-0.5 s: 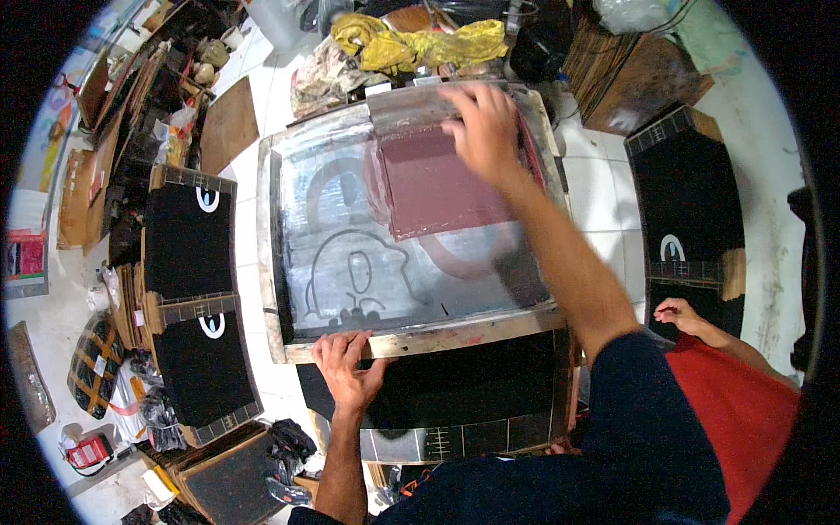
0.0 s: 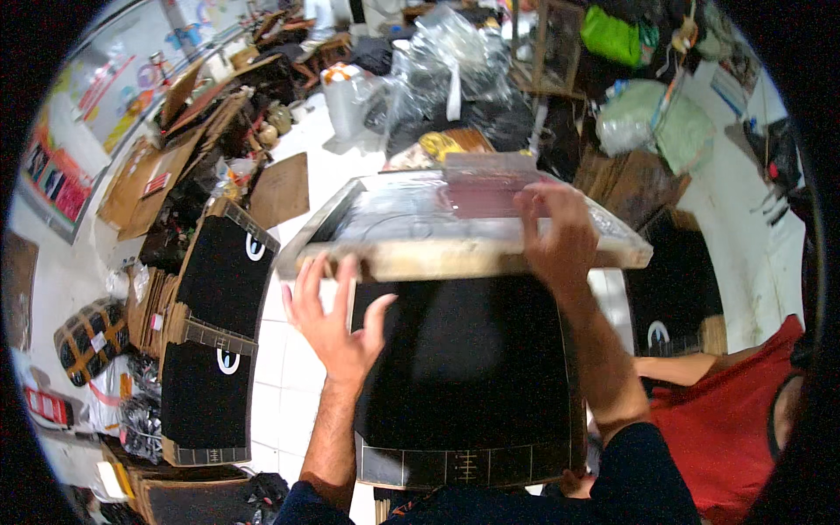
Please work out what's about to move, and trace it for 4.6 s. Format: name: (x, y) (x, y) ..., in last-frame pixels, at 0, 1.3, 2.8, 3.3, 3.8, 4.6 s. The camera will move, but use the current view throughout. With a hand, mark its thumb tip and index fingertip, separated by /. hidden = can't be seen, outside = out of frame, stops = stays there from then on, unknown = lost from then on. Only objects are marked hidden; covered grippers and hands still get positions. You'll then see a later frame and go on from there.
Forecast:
wooden screen printing frame: (462, 217) (452, 114) (453, 126) (448, 118) (433, 112) (447, 97)
board with black eye-print fabric: hidden (393, 424) (450, 354) (457, 351) (455, 348) (459, 337)
left hand: (375, 314)/(343, 286) (387, 496)/(380, 487) (334, 429)/(335, 433) (361, 427)/(343, 426) (358, 420)/(335, 418) (423, 290)/(391, 266)
right hand: (521, 204)/(534, 201) (533, 35)/(548, 53) (517, 45)/(535, 57) (502, 29)/(524, 40) (501, 14)/(525, 16) (487, 15)/(501, 15)

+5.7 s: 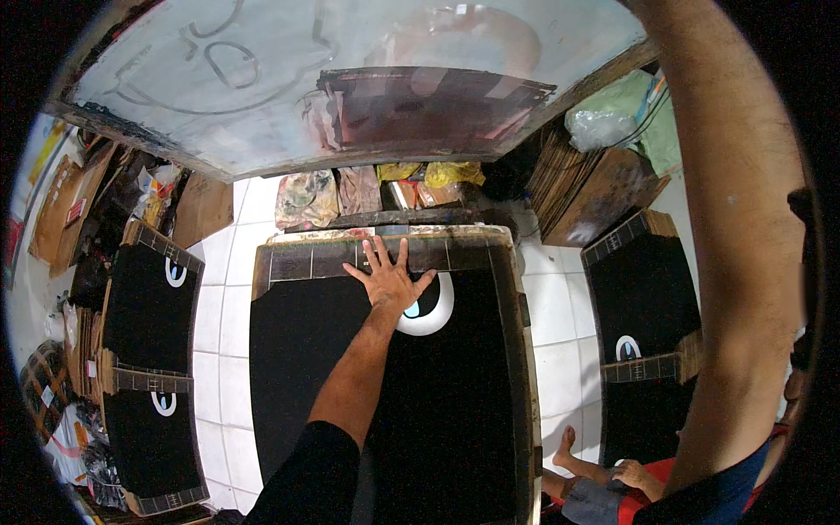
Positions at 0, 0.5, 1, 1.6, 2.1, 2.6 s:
wooden screen printing frame: (348, 72) (342, 113) (338, 210) (354, 275) (387, 365) (367, 334)
left hand: (433, 273)/(400, 240) (514, 377)/(512, 342) (509, 411)/(514, 380) (507, 492)/(515, 460) (319, 452)/(347, 437) (297, 451)/(305, 448)
right hand: outside outside outside/(465, 5) (436, 39)/(492, 77) (436, 456)/(441, 445) (547, 422)/(548, 415)

